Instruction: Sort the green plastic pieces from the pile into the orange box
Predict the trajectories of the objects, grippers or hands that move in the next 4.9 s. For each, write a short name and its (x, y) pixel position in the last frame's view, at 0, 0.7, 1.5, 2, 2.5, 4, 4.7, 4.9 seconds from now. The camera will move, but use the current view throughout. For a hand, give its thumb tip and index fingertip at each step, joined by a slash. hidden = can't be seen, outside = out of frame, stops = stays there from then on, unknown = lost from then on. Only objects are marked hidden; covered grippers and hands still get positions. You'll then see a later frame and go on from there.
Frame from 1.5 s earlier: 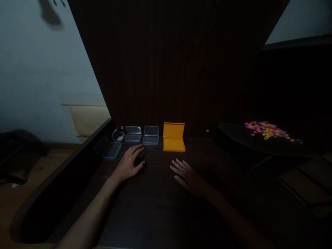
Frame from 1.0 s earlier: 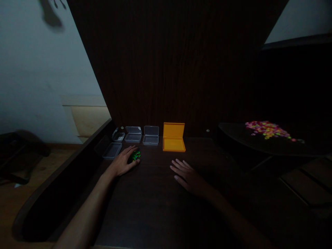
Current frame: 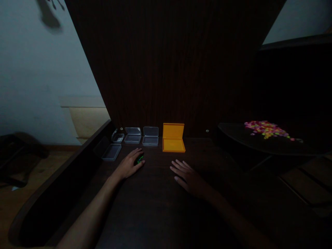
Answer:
pile of green, blue and white plastic pieces: (140, 159) (151, 166) (170, 182) (170, 187) (169, 189) (167, 182) stops
left hand: (145, 162)/(144, 153) (155, 168)/(157, 160) (176, 186)/(178, 173) (178, 193)/(182, 172) (178, 200)/(183, 179) (160, 158)/(164, 149) (160, 158)/(165, 153) (159, 158)/(164, 156)
right hand: (175, 179)/(168, 168) (176, 178)/(170, 165) (179, 170)/(175, 160) (179, 170)/(172, 163) (178, 171)/(171, 168) (189, 145)/(186, 146) (183, 139)/(182, 137) (182, 140)/(181, 138)

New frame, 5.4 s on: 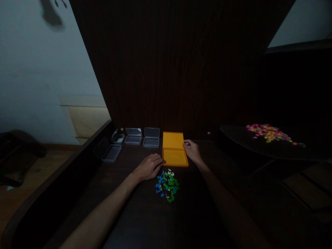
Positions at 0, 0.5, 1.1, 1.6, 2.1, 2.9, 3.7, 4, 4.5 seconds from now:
left hand: (162, 165)/(165, 165) (161, 166)/(165, 167) (161, 165)/(165, 165) (160, 166)/(164, 164) (163, 183)/(166, 179) (161, 181)/(164, 182) stops
right hand: (183, 143)/(181, 143) (183, 146)/(180, 148) (182, 145)/(179, 146) (186, 146)/(183, 146) (178, 178)/(172, 177) (176, 181)/(172, 180) (176, 183)/(174, 181) (176, 182)/(176, 182) (181, 170)/(181, 173)

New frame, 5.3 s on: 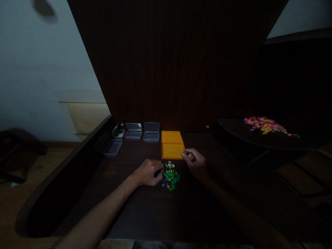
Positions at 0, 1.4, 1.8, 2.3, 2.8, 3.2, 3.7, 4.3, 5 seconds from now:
small green plastic piece: hidden hidden hidden hidden hidden (172, 160) (178, 152) (178, 151) (182, 149)
left hand: (161, 173)/(162, 174) (161, 172)/(162, 174) (162, 170)/(163, 172) (163, 164)/(165, 163) (164, 168)/(167, 167) stops
right hand: (184, 154)/(183, 153) (179, 150)/(179, 151) (183, 147)/(181, 149) (168, 163)/(166, 163) (167, 166)/(166, 167) (173, 159)/(172, 161) (179, 151)/(178, 153) (180, 152)/(179, 154) (183, 148)/(182, 149)

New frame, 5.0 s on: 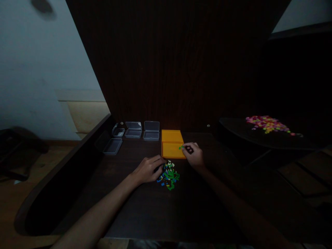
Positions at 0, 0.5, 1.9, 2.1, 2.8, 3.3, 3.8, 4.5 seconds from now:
right hand: (183, 147)/(182, 148) (183, 147)/(180, 146) (182, 149)/(180, 148) (183, 149)/(181, 149) (173, 165)/(169, 165) (172, 165)/(170, 166) (184, 147)/(183, 147) (186, 146)/(186, 146)

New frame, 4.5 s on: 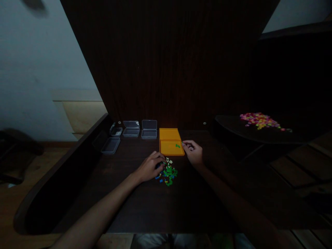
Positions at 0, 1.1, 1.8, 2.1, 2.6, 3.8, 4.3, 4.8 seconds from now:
small green plastic piece: hidden hidden hidden hidden (164, 154) (167, 156) (174, 149) (173, 149)
left hand: (164, 165)/(168, 165) (161, 155)/(162, 157) (154, 150)/(155, 150) (155, 149)/(155, 149) (164, 154)/(163, 154) (161, 158)/(161, 158) (160, 164)/(163, 164) (159, 163)/(162, 164)
right hand: (183, 144)/(182, 144) (178, 147)/(177, 146) (178, 150)/(176, 149) (180, 146)/(179, 147) (166, 156)/(163, 154) (168, 156)/(167, 158) (174, 149)/(173, 151) (175, 149)/(174, 151)

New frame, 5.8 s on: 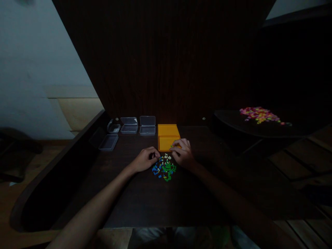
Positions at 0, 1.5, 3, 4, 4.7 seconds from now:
left hand: (158, 158)/(159, 159) (163, 155)/(156, 153) (157, 150)/(152, 150) (151, 166)/(156, 165) (152, 168)/(154, 168)
right hand: (173, 149)/(170, 151) (164, 156)/(160, 155) (174, 142)/(172, 143) (170, 162)/(167, 163) (171, 161)/(168, 162)

